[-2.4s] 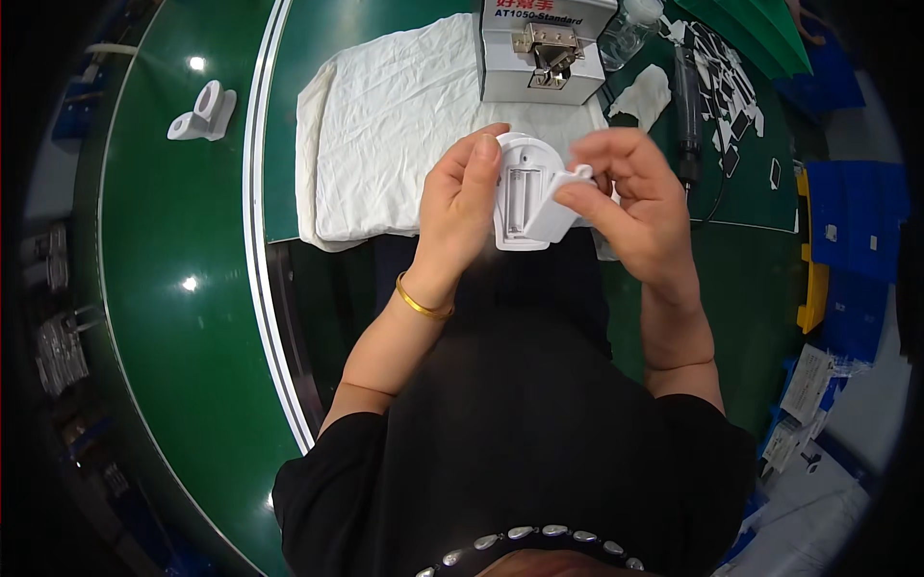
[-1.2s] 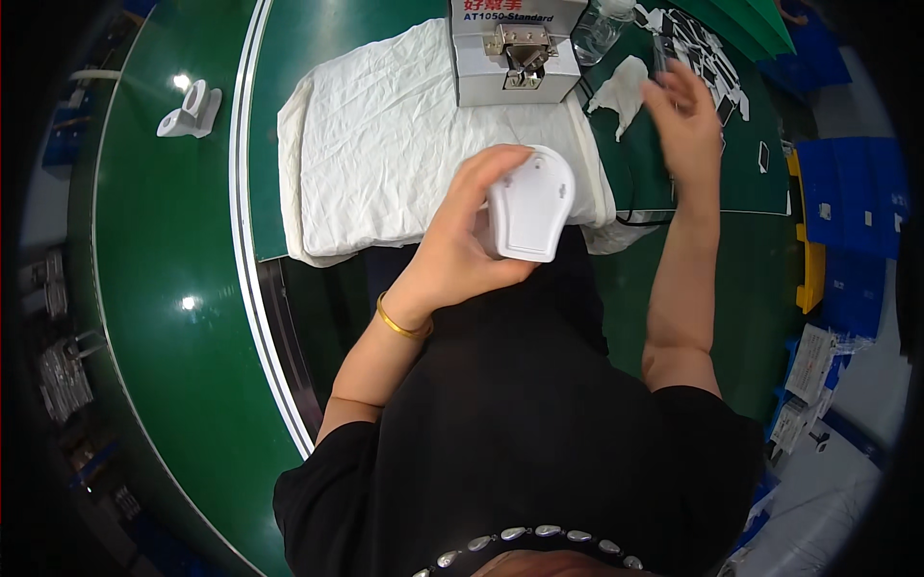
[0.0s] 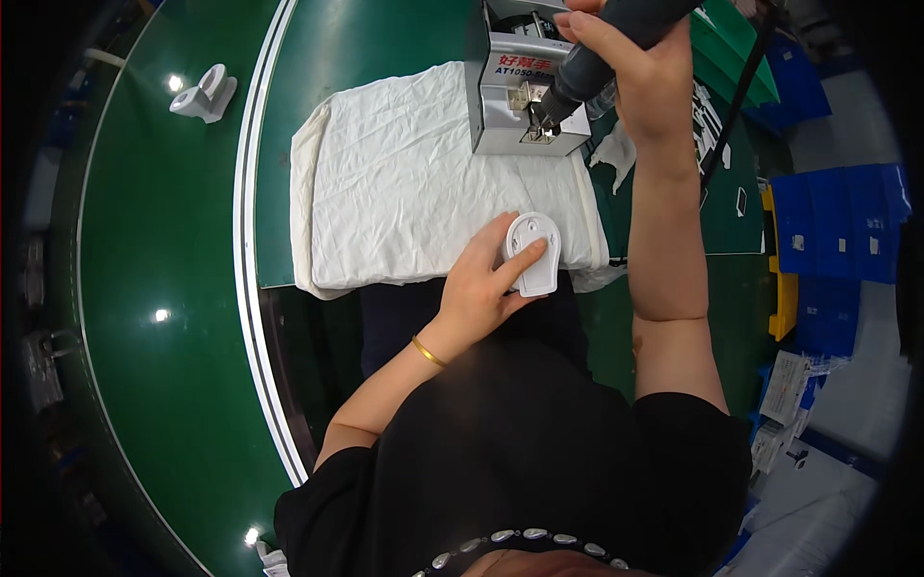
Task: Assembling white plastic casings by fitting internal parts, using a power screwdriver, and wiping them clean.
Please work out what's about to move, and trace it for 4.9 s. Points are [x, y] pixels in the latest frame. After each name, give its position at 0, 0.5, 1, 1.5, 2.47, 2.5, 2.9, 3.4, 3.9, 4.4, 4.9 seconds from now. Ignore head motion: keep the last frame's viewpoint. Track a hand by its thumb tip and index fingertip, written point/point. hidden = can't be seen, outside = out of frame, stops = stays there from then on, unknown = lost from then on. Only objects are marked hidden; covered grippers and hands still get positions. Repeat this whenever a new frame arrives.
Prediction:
white toilet-shaped plastic casing: [531, 254] [530, 252] [529, 252] [528, 251] [518, 252] [518, 252] [518, 250] [519, 248] [522, 247] [521, 253] [509, 235]
black electric screwdriver: [614, 43] [686, 173] [669, 204] [661, 201] [664, 148] stops
small white wiping cloth: [612, 153] [612, 153] [612, 153] [612, 153] [612, 154] [613, 159] [567, 251] [560, 281] [531, 288] [599, 228] [592, 167]
white battery cover: [536, 265] [533, 264] [531, 266] [529, 264] [521, 258] [522, 259] [522, 257] [522, 257] [523, 251] [523, 260] [510, 239]
left hand: [533, 292]/[547, 243] [529, 288]/[541, 239] [523, 290]/[537, 240] [523, 289]/[535, 243] [522, 284]/[501, 212] [521, 284]/[501, 211] [524, 288]/[500, 211] [528, 285]/[494, 205] [526, 279]/[491, 204] [528, 281]/[486, 203] [526, 283]/[472, 185]
right hand: [575, 25]/outside [616, 159]/[646, 100] [586, 198]/[624, 129] [568, 203]/[591, 146] [609, 163]/[628, 151] [609, 165]/[627, 155] [581, 267]/[583, 259] [575, 301]/[558, 294] [541, 314]/[524, 308] [599, 260]/[589, 245] [610, 178]/[605, 158]

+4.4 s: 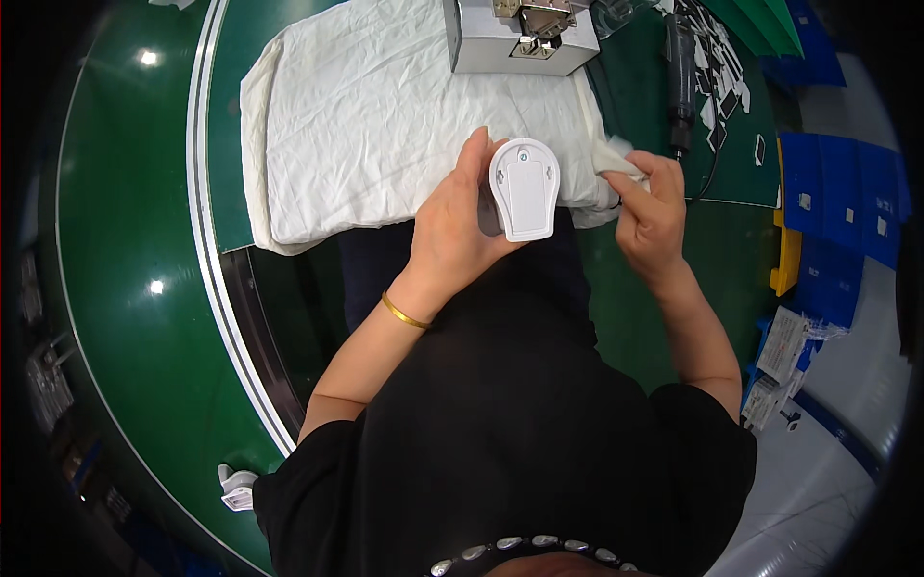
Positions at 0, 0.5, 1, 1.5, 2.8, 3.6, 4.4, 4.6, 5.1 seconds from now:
white toilet-shaped plastic casing: [523, 189] [507, 166] [483, 176] [114, 205] [78, 179] stops
white toilet-shaped plastic casing: [237, 488] [237, 488] [237, 488] [237, 488] [172, 287] [498, 155] [513, 164] [521, 168] [527, 176]
small white wiping cloth: [615, 160] [602, 92] [620, 104] stops
white battery cover: [527, 196] [509, 171] hidden hidden hidden hidden hidden hidden hidden
white battery cover: [759, 149] [759, 149] [759, 149] [759, 149] [746, 128] [524, 180] [525, 201] [534, 205] [540, 194]
left hand: [533, 222]/[477, 127] [532, 225]/[457, 107] [436, 195]/[430, 121] [164, 176]/[148, 192] [140, 295]/[135, 260] [431, 95]/[470, 111] [516, 178]/[487, 103] [546, 214]/[495, 94] [549, 247]/[480, 93]
right hand: [617, 198]/[604, 179] [624, 103]/[618, 80] [508, 205]/[500, 129] [484, 198]/[467, 152] [736, 130]/[740, 126] [532, 169]/[522, 124] [531, 167]/[547, 66] [544, 169]/[559, 72] [664, 58]/[672, 64]

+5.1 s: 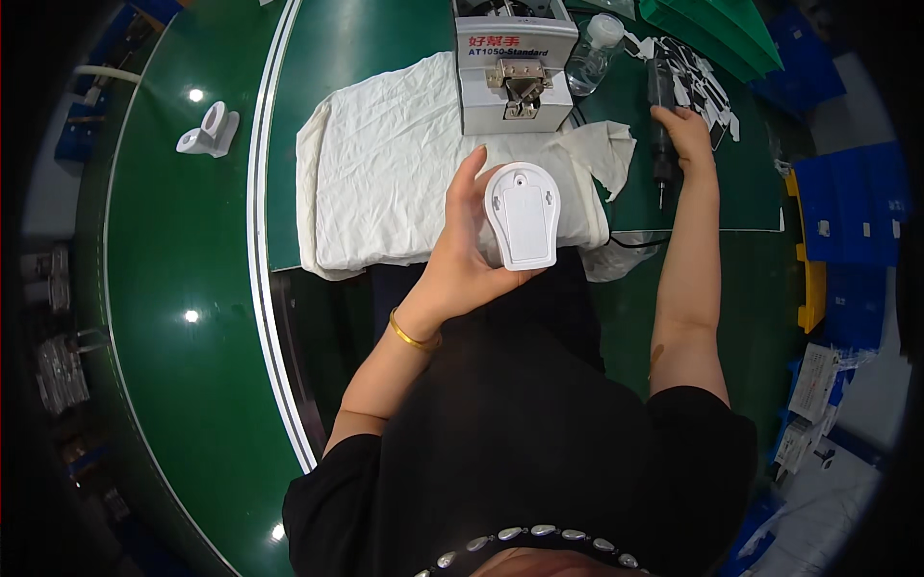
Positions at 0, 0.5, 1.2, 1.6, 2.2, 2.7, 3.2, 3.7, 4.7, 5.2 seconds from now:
black electric screwdriver: [661, 115] [595, 24] [611, 61] [645, 99] [625, 90] [668, 82] [652, 107] stops
small white wiping cloth: [602, 153] [602, 153] [602, 153] [602, 153] [602, 153] [602, 153] [602, 153] [524, 197] [513, 194] [544, 194]
left hand: [541, 274]/[478, 151] [527, 268]/[537, 212] [523, 265]/[534, 214] [526, 264]/[536, 208] [522, 266]/[536, 211] [531, 261]/[483, 171] [535, 262]/[479, 167] [539, 259]/[496, 177] [536, 261]/[473, 170] [534, 257]/[479, 168]
right hand: [651, 107]/[663, 112] [591, 5]/outside [543, 19]/outside [557, 115]/[570, 49] [530, 124]/[545, 70] [654, 50]/[659, 54] [604, 125]/[606, 95] [543, 223]/[536, 208] [514, 186]/[512, 181] [534, 184]/[533, 183]

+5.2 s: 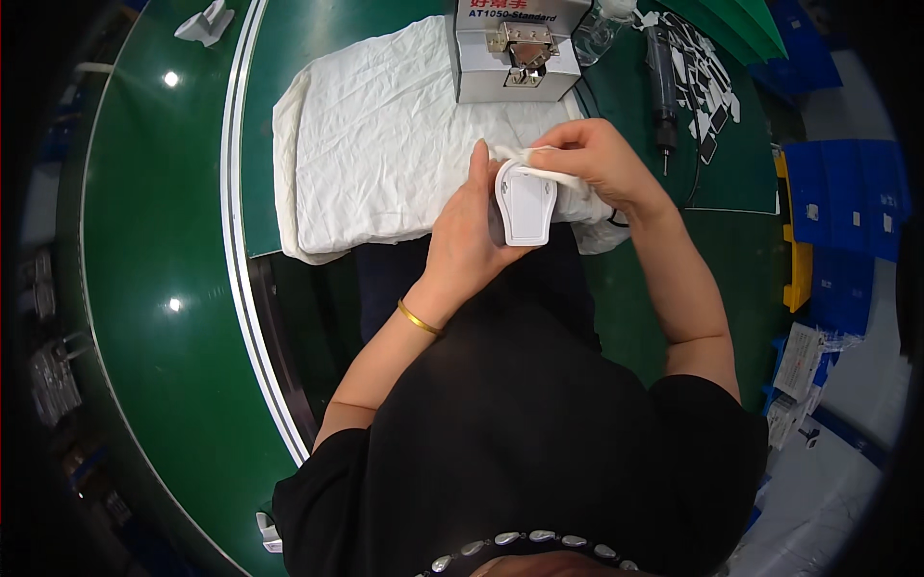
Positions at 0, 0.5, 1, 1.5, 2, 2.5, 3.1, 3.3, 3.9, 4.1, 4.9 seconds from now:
white toilet-shaped plastic casing: [524, 202] [521, 198] [492, 187] [262, 144] [175, 153] stops
white toilet-shaped plastic casing: [269, 532] [269, 532] [269, 532] [269, 532] [269, 532] [259, 502] [529, 161] [553, 173] [549, 178] [541, 184] [533, 194]
small white wiping cloth: [546, 169] [582, 194] [613, 100] stops
white battery cover: hidden hidden hidden hidden hidden hidden hidden hidden [704, 143] [697, 145] [695, 110]
left hand: [534, 236]/[478, 140] [537, 239]/[472, 138] [476, 196]/[433, 147] [252, 180]/[227, 161] [203, 235]/[166, 248] [245, 483]/[245, 480] [496, 147]/[494, 116] [553, 243]/[543, 127] [579, 237]/[552, 98] [563, 244]/[532, 117] [570, 257]/[529, 130]
right hand: [536, 158]/[535, 157] [581, 185]/[579, 177] [504, 245]/[510, 186] [459, 235]/[445, 165] [468, 222]/[454, 198] [419, 259]/[406, 244] [529, 185]/[557, 116] [612, 127]/[577, 114] [698, 126]/[717, 126] [695, 133]/[712, 129] [700, 123]/[702, 105]

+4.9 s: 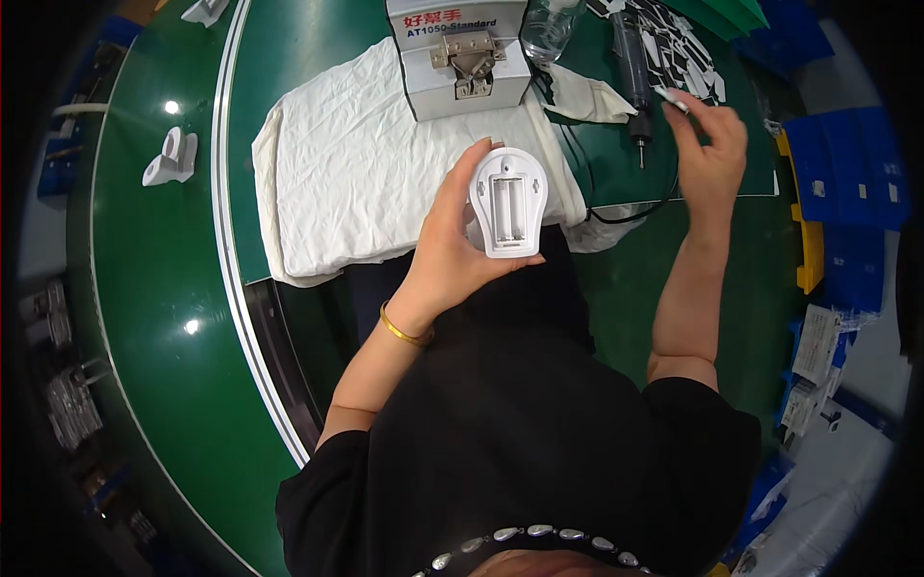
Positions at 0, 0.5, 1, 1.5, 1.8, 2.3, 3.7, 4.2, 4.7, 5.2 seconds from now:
white toilet-shaped plastic casing: [507, 202] [482, 204] [481, 221] [472, 223] [465, 224] [444, 217] [482, 216] stops
black electric screwdriver: [632, 72] [632, 72] [632, 72] [632, 72] [632, 72] [624, 56] outside [572, 133] [539, 134] [549, 94]
white battery cover: [670, 98] [549, 143] [482, 236] [475, 246] [471, 248] [451, 223] [490, 229] stops
left hand: [541, 265]/[487, 140] [514, 260]/[455, 148] [505, 273]/[467, 167] [473, 246]/[436, 164] [464, 237]/[432, 162] [488, 268]/[417, 152] [496, 254]/[495, 209] stops
right hand: [677, 110]/[677, 92] [566, 161]/[573, 115] [493, 221]/[479, 201] [482, 224]/[475, 158] [473, 228]/[482, 145] [608, 72]/[632, 56] outside [470, 136]/[498, 53] [443, 153]/[469, 76] [473, 113]/[489, 40]

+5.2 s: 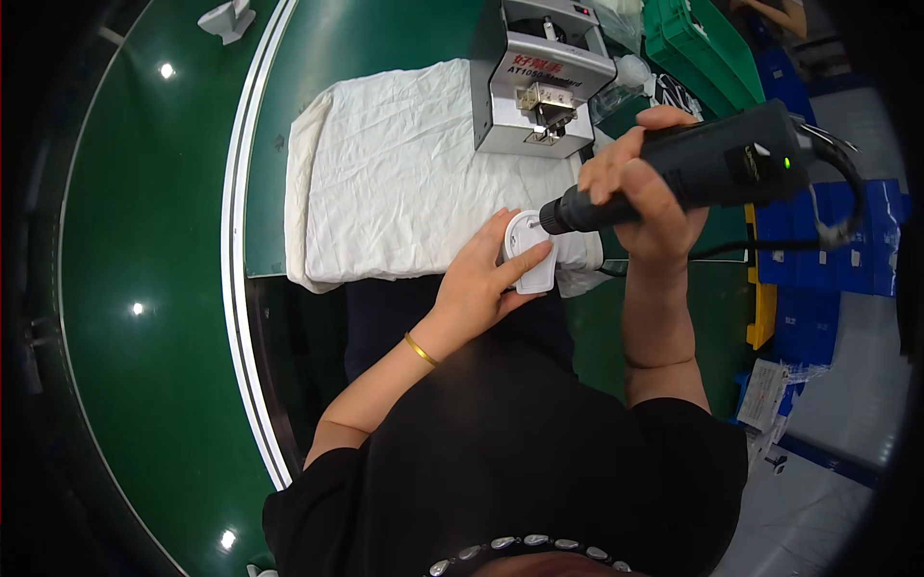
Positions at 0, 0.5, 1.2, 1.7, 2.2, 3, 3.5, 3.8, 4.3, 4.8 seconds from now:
white toilet-shaped plastic casing: [528, 252] [532, 259] [527, 256] [509, 242] [523, 213] [488, 225] [167, 188] [167, 173] stops
white toilet-shaped plastic casing: [261, 571] [261, 571] [261, 571] [261, 571] [261, 571] [261, 571] [261, 571] [261, 571] [253, 557] [353, 362]
black electric screwdriver: [679, 169] [674, 175] [647, 148] stops
white battery cover: [533, 265] [523, 269] [508, 262] [508, 241] [507, 212] hidden hidden hidden hidden hidden
left hand: [529, 293]/[552, 246] [525, 294]/[541, 251] [513, 288]/[520, 235] [471, 246]/[434, 171] [541, 272]/[434, 133] [447, 250]/[407, 158] [188, 196]/[169, 210] [191, 197]/[161, 211] [214, 530]/[216, 524] [190, 295]/[192, 248]
right hand: [627, 165]/[640, 109] [660, 162]/[669, 157] [607, 171]/[625, 156] [490, 278]/[489, 232] [521, 255]/[515, 208] [552, 220]/[503, 197] [479, 222]/[478, 201] [477, 220]/[475, 202] [465, 238]/[464, 223] [458, 307]/[459, 258]

